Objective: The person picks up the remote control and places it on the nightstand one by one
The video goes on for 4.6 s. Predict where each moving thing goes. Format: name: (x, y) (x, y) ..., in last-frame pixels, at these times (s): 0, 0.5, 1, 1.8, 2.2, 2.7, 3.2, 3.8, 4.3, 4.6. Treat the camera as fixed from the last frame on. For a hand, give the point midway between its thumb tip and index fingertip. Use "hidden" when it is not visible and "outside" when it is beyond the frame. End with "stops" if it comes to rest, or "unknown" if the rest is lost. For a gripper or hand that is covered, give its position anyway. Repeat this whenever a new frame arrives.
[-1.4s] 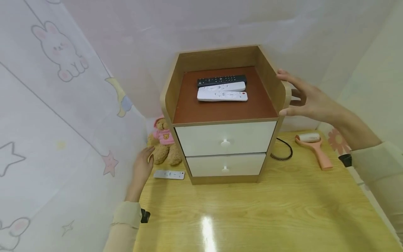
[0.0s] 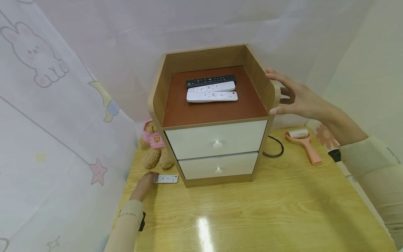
white remote control: (164, 179) (165, 181) (165, 181) (156, 172) (142, 163) (132, 151) (131, 132) (156, 107) (183, 103) (197, 101)
left hand: (152, 179) (151, 183) (149, 184) (141, 178) (129, 171) (116, 160) (112, 140) (134, 114) (159, 105) (172, 104)

